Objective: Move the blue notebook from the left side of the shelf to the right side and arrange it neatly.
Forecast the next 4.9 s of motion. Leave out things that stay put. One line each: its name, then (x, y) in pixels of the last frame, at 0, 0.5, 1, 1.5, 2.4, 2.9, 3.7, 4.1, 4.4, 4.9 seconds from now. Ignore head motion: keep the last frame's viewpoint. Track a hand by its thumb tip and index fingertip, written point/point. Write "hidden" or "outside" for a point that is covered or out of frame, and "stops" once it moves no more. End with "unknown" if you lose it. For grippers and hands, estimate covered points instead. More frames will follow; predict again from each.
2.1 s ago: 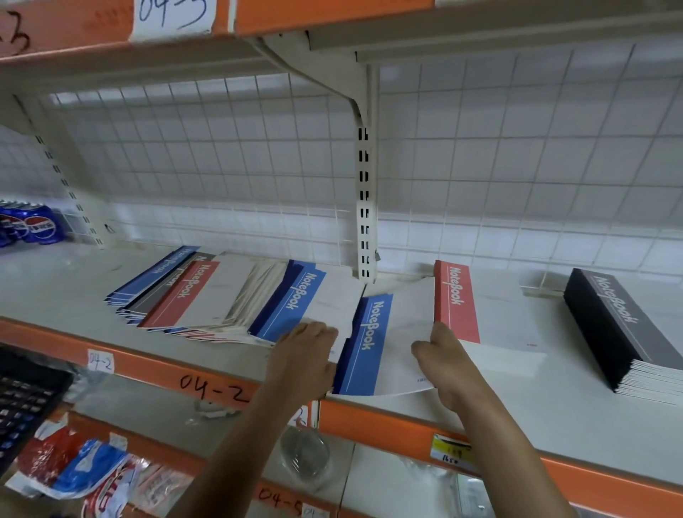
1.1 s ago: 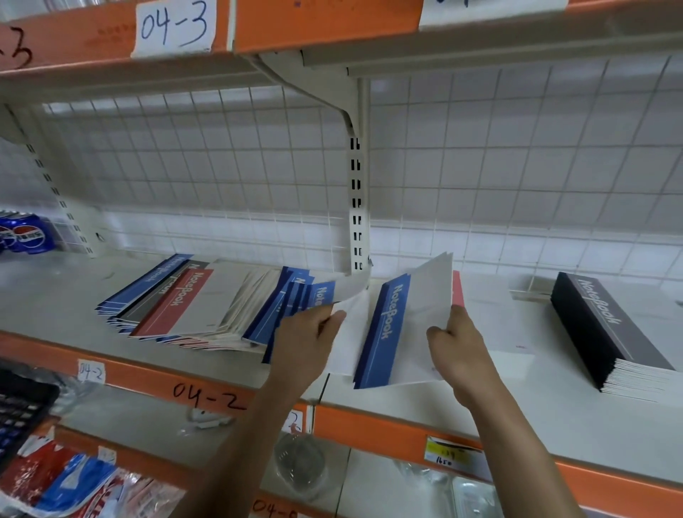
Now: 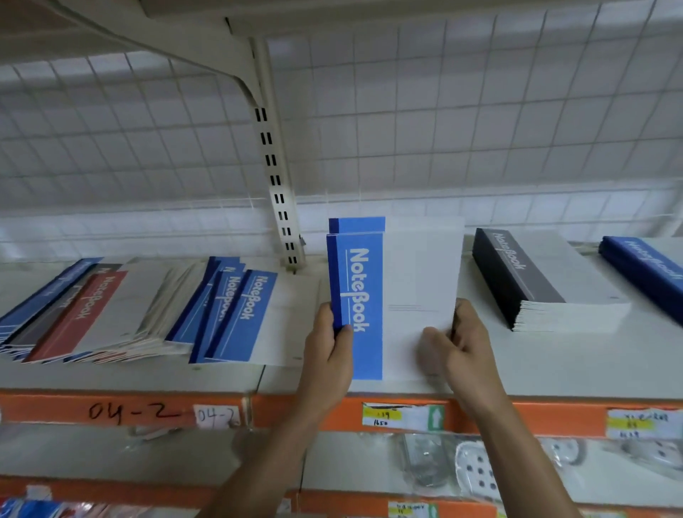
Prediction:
bunch of blue notebooks: (395, 301) (409, 300) (519, 254) (636, 249) (671, 277) (654, 281) outside outside stops
left hand: (350, 320)/(356, 314) (368, 341)/(365, 333) (504, 300)/(498, 253) outside/(671, 256) outside/(677, 282) outside/(671, 286) outside (590, 275)/(574, 238) (433, 294)/(428, 259) (273, 350)/(282, 321)
right hand: (428, 333)/(425, 316) (447, 356)/(446, 324) (570, 322)/(614, 259) outside outside outside outside (606, 287)/(593, 242) (449, 300)/(437, 252) (320, 355)/(311, 335)

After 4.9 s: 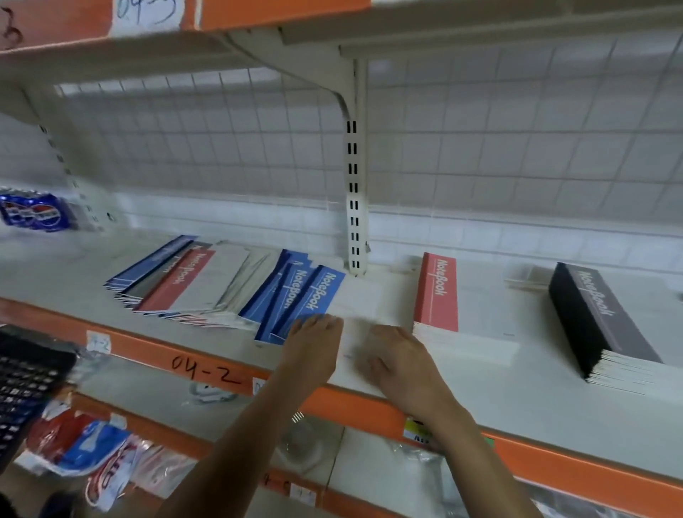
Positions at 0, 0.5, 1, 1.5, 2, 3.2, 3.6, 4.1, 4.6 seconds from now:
bunch of blue notebooks: (331, 307) (324, 306) (318, 307) (334, 267) (337, 293) (499, 272) outside outside outside
left hand: (326, 344)/(339, 319) (293, 309)/(272, 304) (286, 301)/(259, 285) (289, 293)/(280, 286) (295, 308)/(296, 294) (497, 322)/(475, 262) outside/(677, 265) outside outside
right hand: (370, 358)/(364, 337) (324, 337)/(349, 319) (322, 341)/(337, 315) (344, 293)/(355, 292) (353, 316)/(362, 316) (506, 346)/(545, 304) outside outside outside

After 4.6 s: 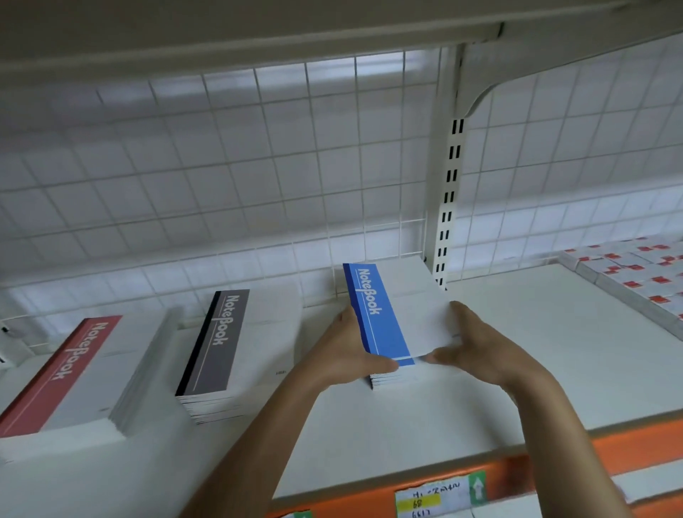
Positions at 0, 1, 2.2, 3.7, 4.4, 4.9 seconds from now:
bunch of blue notebooks: outside outside outside (46, 425) (18, 434) outside
left hand: (401, 367)/(386, 305) (389, 328)/(372, 300) outside outside outside outside
right hand: (422, 355)/(430, 314) (400, 337)/(425, 281) outside outside outside outside

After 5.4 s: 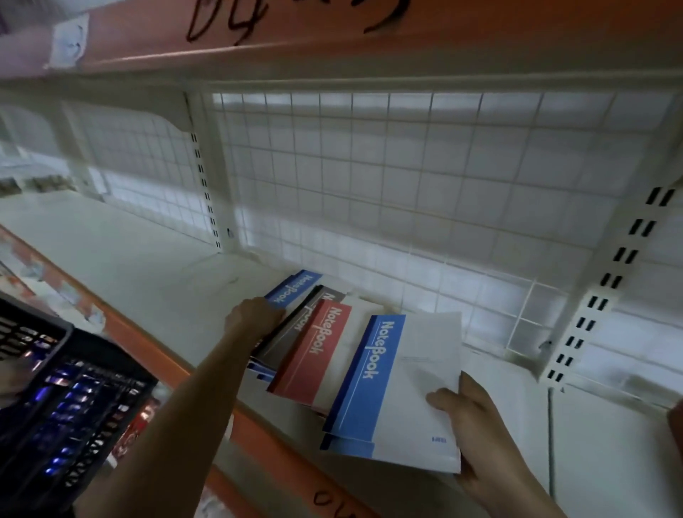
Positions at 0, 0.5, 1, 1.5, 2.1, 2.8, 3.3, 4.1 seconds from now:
bunch of blue notebooks: (397, 389) (392, 395) (403, 404) (403, 407) (402, 404) (507, 380) (651, 470) outside
left hand: (285, 306)/(264, 318) (286, 307)/(262, 307) (287, 309)/(261, 304) (300, 314)/(258, 312) (283, 307)/(257, 290) (421, 351)/(418, 365) (574, 473)/(577, 453) outside
right hand: (425, 394)/(416, 371) (419, 396)/(415, 379) (434, 415)/(422, 389) (433, 418)/(429, 398) (435, 421)/(425, 398) (555, 441)/(552, 390) outside outside

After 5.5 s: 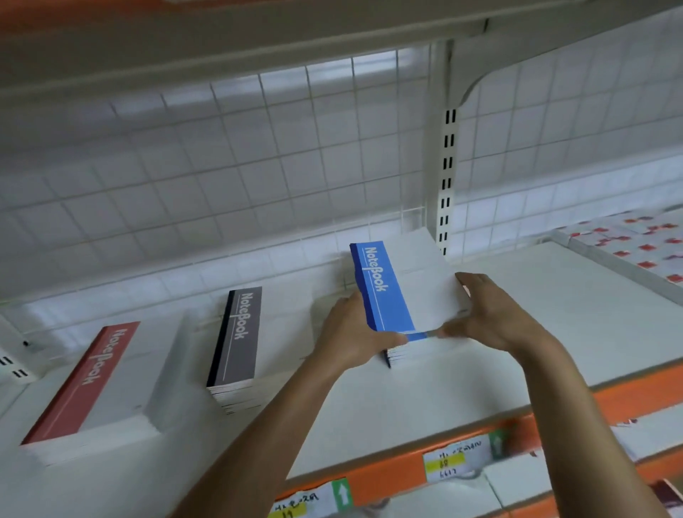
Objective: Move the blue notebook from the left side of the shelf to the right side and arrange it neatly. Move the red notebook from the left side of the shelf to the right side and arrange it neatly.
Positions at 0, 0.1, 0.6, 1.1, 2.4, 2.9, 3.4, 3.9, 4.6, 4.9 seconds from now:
left hand: (405, 337)/(390, 302) (407, 339)/(390, 305) (416, 342)/(394, 310) (418, 348)/(393, 315) outside outside outside outside outside outside
right hand: (429, 334)/(439, 291) (430, 337)/(438, 294) (443, 342)/(437, 309) (446, 341)/(444, 291) outside outside outside outside outside outside

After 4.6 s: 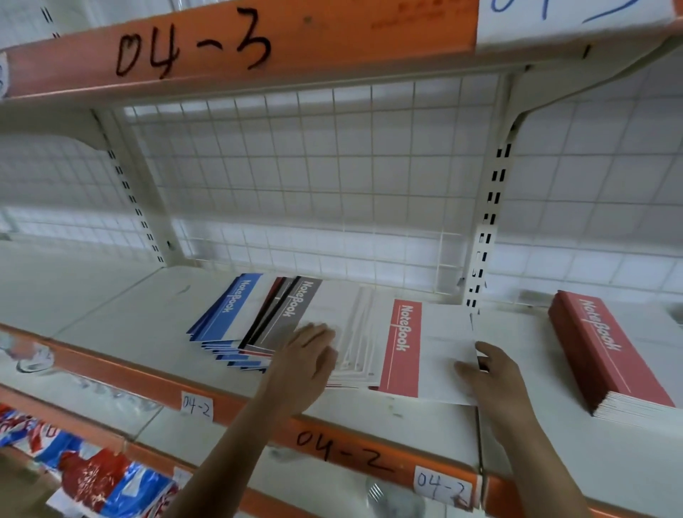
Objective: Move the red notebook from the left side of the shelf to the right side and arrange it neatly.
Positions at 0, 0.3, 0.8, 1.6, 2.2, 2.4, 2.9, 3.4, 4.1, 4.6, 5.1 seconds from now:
bunch of red notebooks: (430, 351) (442, 355) (473, 357) (499, 385) (537, 404) (537, 405) (533, 382) (605, 347) (574, 376) (645, 325) outside
left hand: (332, 347)/(333, 333) (357, 362)/(358, 325) (376, 382)/(383, 351) (449, 346)/(442, 344) (408, 391)/(419, 346) (397, 374)/(409, 358) (550, 411)/(542, 398) (503, 335)/(491, 304) (497, 402)/(495, 377) (542, 380)/(534, 319) (668, 378)/outside
right hand: (453, 362)/(461, 344) (474, 369)/(482, 342) (510, 371)/(520, 341) (528, 403)/(513, 376) (560, 409)/(549, 384) (563, 407)/(557, 383) (566, 376)/(549, 367) (599, 387)/(616, 351) (587, 443)/(585, 377) (656, 407)/outside outside

